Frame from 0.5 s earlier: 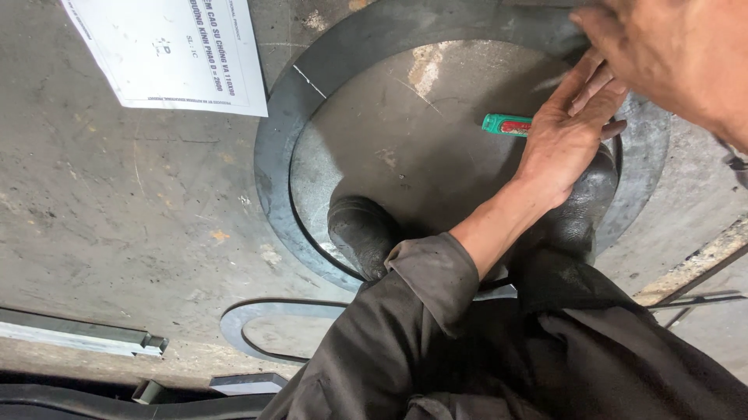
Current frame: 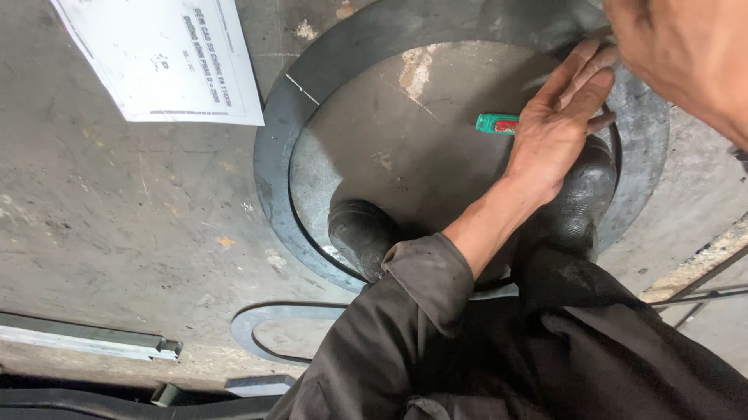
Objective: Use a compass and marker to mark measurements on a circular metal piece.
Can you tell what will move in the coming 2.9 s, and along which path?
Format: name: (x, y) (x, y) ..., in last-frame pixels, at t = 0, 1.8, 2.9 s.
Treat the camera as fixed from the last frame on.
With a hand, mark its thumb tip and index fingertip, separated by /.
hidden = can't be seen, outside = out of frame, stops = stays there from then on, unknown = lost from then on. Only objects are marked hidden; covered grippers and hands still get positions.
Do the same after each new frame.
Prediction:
left hand: (606, 81)/(590, 41) (579, 54)/(552, 2) (577, 59)/(549, 6)
right hand: (621, 25)/(634, 12) (641, 18)/(635, 10) (639, 15)/outside

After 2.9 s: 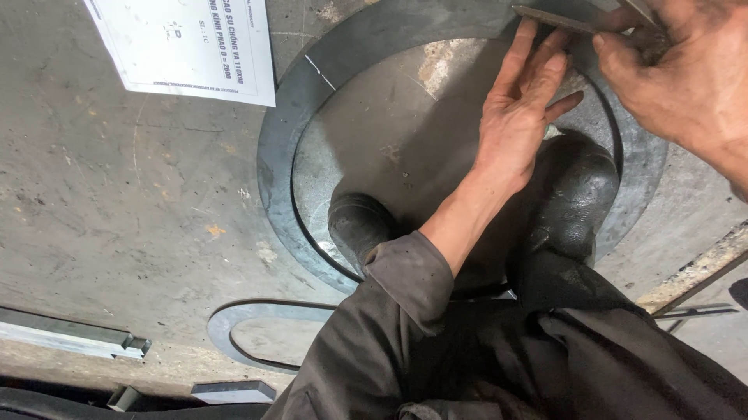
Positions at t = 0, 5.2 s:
left hand: (555, 68)/(533, 18) (508, 56)/(487, 32)

